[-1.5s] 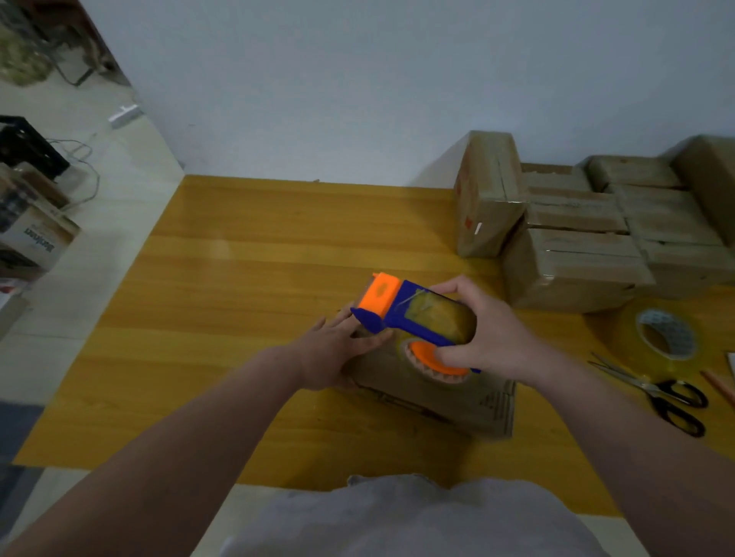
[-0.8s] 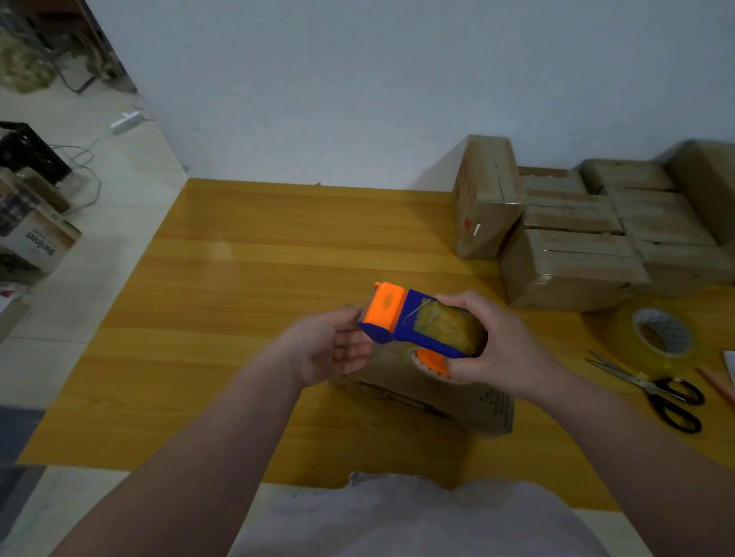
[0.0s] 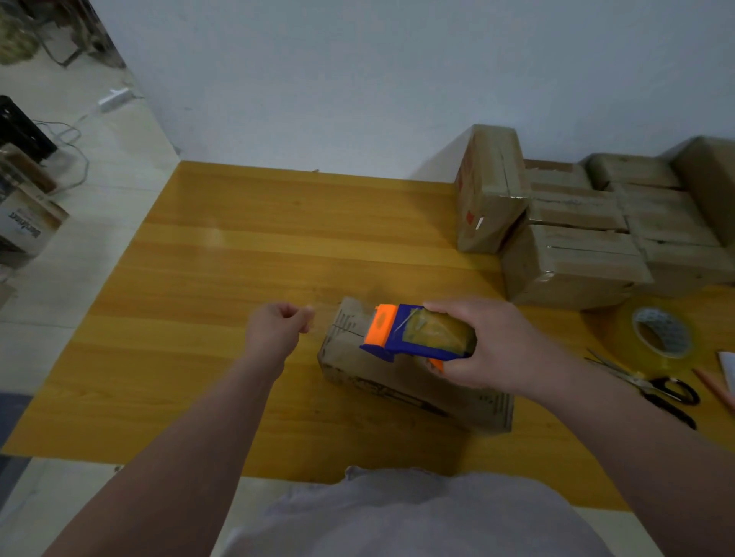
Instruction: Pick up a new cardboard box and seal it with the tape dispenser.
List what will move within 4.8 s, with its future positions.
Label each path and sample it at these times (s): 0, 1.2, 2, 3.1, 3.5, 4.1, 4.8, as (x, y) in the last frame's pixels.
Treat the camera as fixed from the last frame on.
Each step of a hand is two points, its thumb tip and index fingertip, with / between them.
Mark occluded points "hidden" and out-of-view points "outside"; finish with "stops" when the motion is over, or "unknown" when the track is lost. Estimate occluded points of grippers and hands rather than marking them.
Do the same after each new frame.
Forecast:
long brown cardboard box: (413, 370) (424, 378) (465, 376) (504, 384) (511, 384) (538, 387) (550, 392)
blue and orange tape dispenser: (419, 333) (418, 335) (507, 368) (580, 392) (582, 395) (596, 406) (615, 413)
left hand: (311, 305)/(308, 323) (383, 373)/(369, 288) (457, 397)/(404, 319) (529, 439)/(479, 350) (555, 454)/(503, 359) (581, 472)/(532, 367) (572, 469)/(535, 370)
right hand: (430, 362)/(419, 292) (423, 366)/(418, 297) (520, 394)/(501, 324) (596, 427)/(565, 346) (604, 426)/(571, 348) (620, 440)/(586, 357) (642, 437)/(594, 366)

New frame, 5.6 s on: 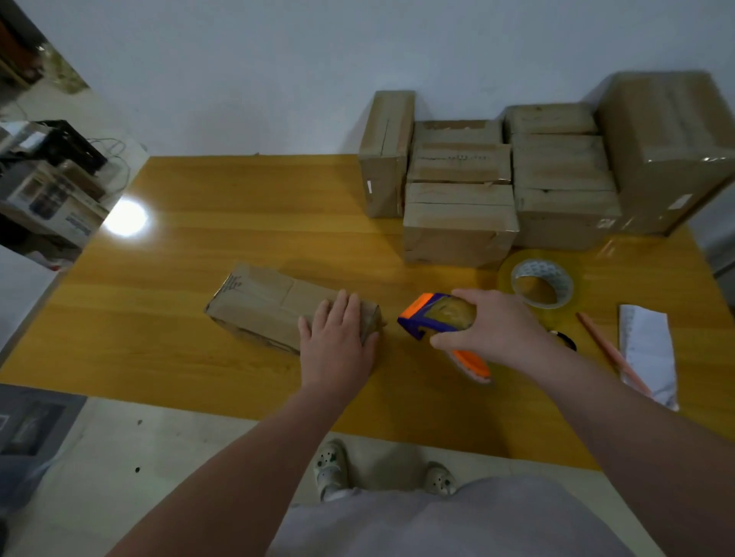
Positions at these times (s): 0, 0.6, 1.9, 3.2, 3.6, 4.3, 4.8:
long brown cardboard box: (293, 312) (298, 290) (291, 293) (270, 265) stops
blue and orange tape dispenser: (446, 324) (445, 313) (330, 267) (314, 269) (280, 280) (293, 316) (298, 317)
left hand: (378, 326)/(357, 289) (366, 339)/(350, 283) (291, 283)/(280, 233) (278, 279)/(286, 250) (244, 269)/(239, 271) (211, 308)/(203, 326) (214, 313)/(213, 336)
right hand: (425, 338)/(450, 286) (434, 324)/(458, 273) (320, 294)/(348, 236) (310, 310)/(327, 252) (282, 324)/(285, 262) (317, 351)/(283, 281) (323, 345)/(283, 285)

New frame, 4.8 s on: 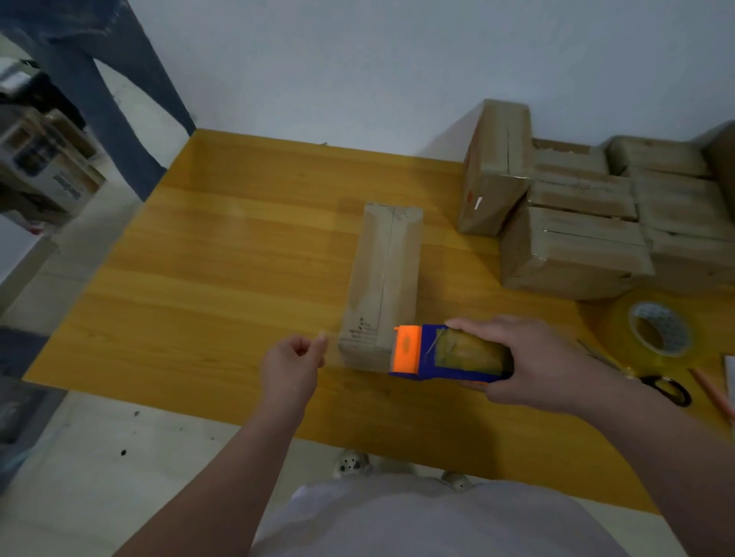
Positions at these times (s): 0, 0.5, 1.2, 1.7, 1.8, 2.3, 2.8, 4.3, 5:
long brown cardboard box: (384, 285) (384, 285) (387, 283) (393, 280) (393, 280) (395, 285) (391, 285) (412, 281) (430, 289)
blue and orange tape dispenser: (452, 354) (459, 349) (484, 361) (518, 364) (540, 366) (534, 368) (543, 379) (610, 388) (610, 388)
left hand: (322, 330)/(323, 357) (334, 336)/(335, 356) (362, 331)/(339, 306) (422, 391)/(398, 326) (422, 394)/(398, 328) (428, 394)/(408, 327) (411, 397)/(408, 324) (420, 221)/(418, 231) (441, 260)/(405, 193)
right hand: (477, 386)/(442, 317) (476, 384)/(441, 314) (471, 387)/(442, 315) (480, 392)/(448, 317) (502, 395)/(465, 321) (489, 387)/(453, 323) (479, 369)/(450, 334) (508, 300)/(511, 278) (493, 257)/(478, 233)

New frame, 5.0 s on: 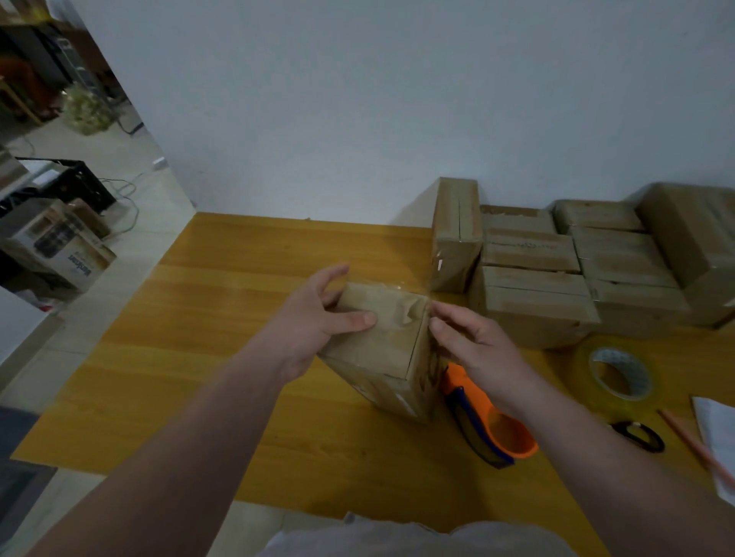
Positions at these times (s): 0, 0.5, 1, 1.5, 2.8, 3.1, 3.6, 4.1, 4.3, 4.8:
long brown cardboard box: (385, 348) (365, 364) (370, 373) (373, 377) (380, 382) (378, 383) (375, 381) (369, 377) (377, 372) (372, 344)
left hand: (379, 323)/(356, 266) (368, 319)/(369, 306) (381, 332)/(384, 319) (375, 332)/(389, 319) (370, 339)/(375, 324) (373, 340)/(368, 331) (374, 345)/(346, 349) (383, 353)/(342, 316) (423, 405)/(365, 280) (335, 343)/(366, 244)
right hand: (426, 318)/(415, 298) (395, 347)/(380, 349) (391, 345)/(378, 346) (395, 323)/(388, 327) (411, 354)/(408, 315) (408, 356)/(401, 327) (382, 437)/(372, 288) (385, 421)/(379, 287) (385, 428)/(361, 314) (419, 412)/(410, 300)

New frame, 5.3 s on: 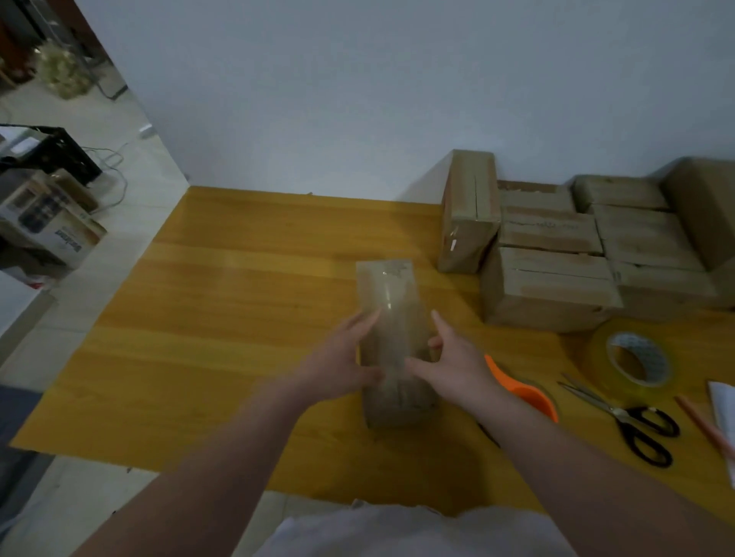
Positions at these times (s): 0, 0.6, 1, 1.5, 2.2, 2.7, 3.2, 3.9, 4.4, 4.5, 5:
long brown cardboard box: (394, 341) (394, 325) (395, 328) (395, 328) (395, 328) (395, 328) (395, 328) (401, 325) (404, 324) (403, 326) (396, 325)
blue and orange tape dispenser: (517, 397) (499, 390) (491, 345) (463, 374) (486, 403) (469, 399) (470, 399) (485, 400) (475, 408) (477, 408) (504, 435)
left hand: (388, 369)/(381, 303) (393, 392)/(396, 333) (397, 304)/(392, 316) (381, 346)/(381, 354) (334, 362)/(332, 381) (339, 370)/(339, 391) (339, 370)/(342, 356) (413, 428)/(399, 363) (421, 432)/(415, 371) (421, 436)/(416, 370) (376, 420)/(410, 363)
right hand: (399, 355)/(434, 304) (501, 412)/(503, 381) (473, 366)/(505, 324) (457, 412)/(461, 344) (492, 433)/(466, 364) (484, 433)/(453, 361) (478, 432)/(455, 361) (486, 438)/(464, 372) (473, 434)/(449, 378) (468, 427)/(448, 377) (464, 416)/(485, 411)

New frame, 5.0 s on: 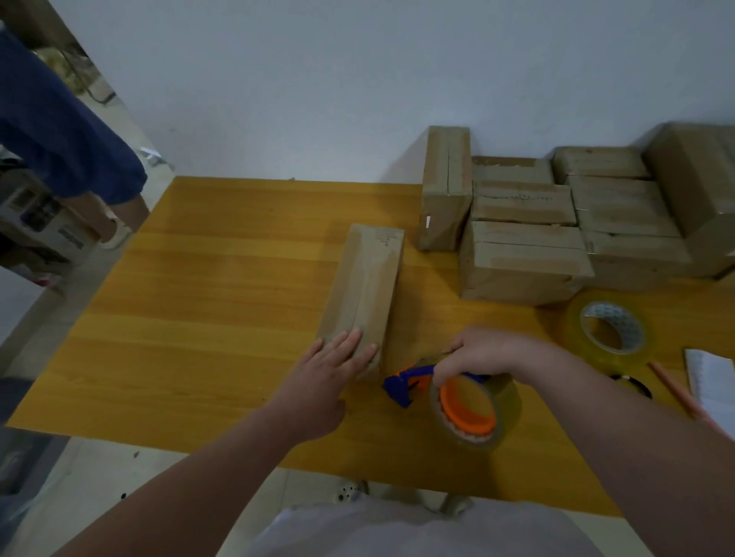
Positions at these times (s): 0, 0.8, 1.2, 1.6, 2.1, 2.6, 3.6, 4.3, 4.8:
long brown cardboard box: (362, 299) (349, 288) (342, 337) (335, 339) (361, 336) (360, 341) (367, 348) (368, 329) (367, 326)
blue and orange tape dispenser: (454, 396) (490, 366) (464, 387) stops
left hand: (346, 392)/(376, 335) (322, 247)/(326, 255) (338, 247)/(347, 252) (325, 274)/(290, 239) (340, 279)/(343, 267) (344, 288)/(339, 269) (355, 329)/(341, 261) (352, 323)/(352, 299) (350, 318)/(349, 299)
right hand: (425, 384)/(451, 381) (484, 362)/(484, 313) (397, 266)/(385, 236) (376, 282)/(361, 271) (388, 268)/(384, 278) (352, 255)/(367, 252) (350, 245)/(347, 252) (398, 211)/(350, 255) (377, 370)/(336, 244)

